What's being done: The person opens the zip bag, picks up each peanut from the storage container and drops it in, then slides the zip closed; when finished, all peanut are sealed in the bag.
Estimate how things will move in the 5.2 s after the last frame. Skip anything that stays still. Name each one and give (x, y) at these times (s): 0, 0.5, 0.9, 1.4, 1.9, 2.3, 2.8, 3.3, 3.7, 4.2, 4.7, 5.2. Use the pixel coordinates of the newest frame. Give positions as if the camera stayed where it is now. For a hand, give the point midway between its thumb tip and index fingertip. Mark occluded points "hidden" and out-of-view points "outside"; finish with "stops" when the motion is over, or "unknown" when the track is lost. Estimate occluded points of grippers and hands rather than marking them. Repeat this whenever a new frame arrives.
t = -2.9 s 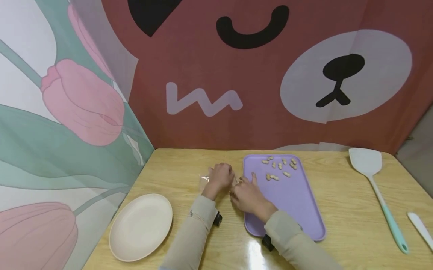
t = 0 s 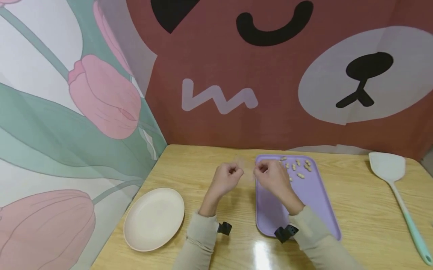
peanut in shell: (300, 175) (300, 175) (300, 175) (300, 175) (300, 175) (301, 175) (301, 174) (300, 175) (298, 165) (258, 155) (244, 163) (240, 192)
left hand: (241, 175) (243, 171) (253, 171) stops
right hand: (258, 170) (261, 169) (261, 169) (262, 168) (262, 168) (283, 162) (303, 178) (304, 178) (299, 168) (260, 156) (245, 164) (245, 167)

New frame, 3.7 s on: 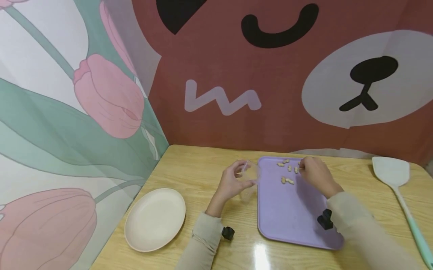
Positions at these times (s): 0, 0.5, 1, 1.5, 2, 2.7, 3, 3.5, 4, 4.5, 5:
peanut in shell: (300, 168) (261, 156) (246, 164) (242, 193) (244, 196) (244, 195) (244, 195) (244, 195) (243, 195) (242, 195) hidden
peanut in shell: (290, 181) (290, 181) (290, 181) (290, 181) (290, 181) (290, 181) (288, 179) (288, 179) (267, 159) (248, 165) (244, 193)
right hand: (302, 171) (263, 158) (247, 166) (248, 168) (268, 161) (290, 179) (290, 181) (291, 180) (270, 161) (250, 167) (250, 167)

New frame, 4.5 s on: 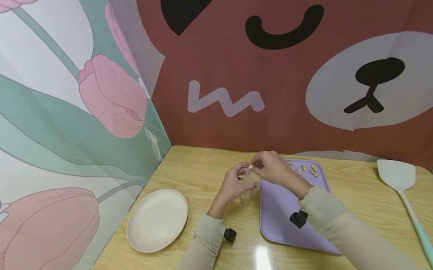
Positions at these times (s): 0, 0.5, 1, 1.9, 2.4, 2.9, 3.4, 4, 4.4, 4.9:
peanut in shell: (251, 167) (247, 195) hidden hidden hidden hidden hidden hidden hidden hidden
peanut in shell: (286, 182) (286, 182) (286, 182) (286, 182) (285, 180) (284, 179) (273, 162) (252, 168) (252, 170) (248, 195)
right hand: (253, 168) (253, 169) (257, 166) (286, 181) (286, 181) (286, 181) (275, 164) (254, 170) stops

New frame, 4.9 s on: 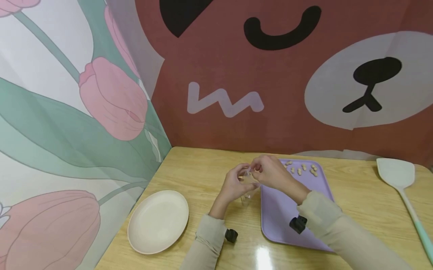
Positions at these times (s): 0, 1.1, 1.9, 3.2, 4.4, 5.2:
peanut in shell: (299, 171) hidden (300, 171) (253, 169) hidden hidden
right hand: (253, 172) (302, 173) (304, 173) (254, 170) (281, 164) (315, 173)

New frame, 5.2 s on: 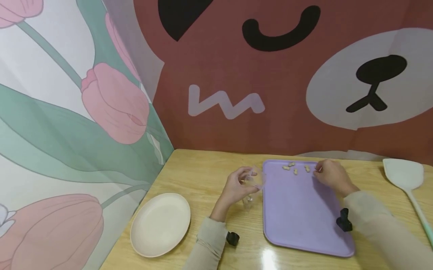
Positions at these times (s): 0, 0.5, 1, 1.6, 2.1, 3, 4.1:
peanut in shell: (316, 173) (315, 173) (315, 173) (269, 165) (255, 172) (252, 176) hidden
right hand: (318, 174) (318, 175) (317, 172) (271, 168) (258, 175) (257, 175) (297, 171)

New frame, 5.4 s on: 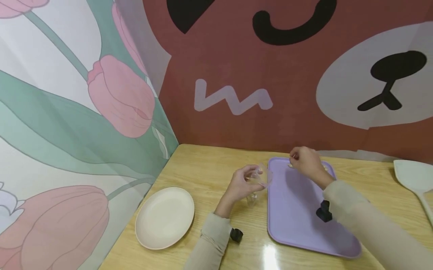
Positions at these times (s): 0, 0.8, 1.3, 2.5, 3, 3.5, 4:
peanut in shell: (292, 157) (261, 170) (259, 171) hidden hidden hidden hidden
peanut in shell: (291, 166) (291, 166) (291, 166) (291, 166) (290, 165) (291, 163) (276, 159)
right hand: (293, 158) (264, 170) (260, 172) (291, 160) (292, 166) (291, 164) (278, 161)

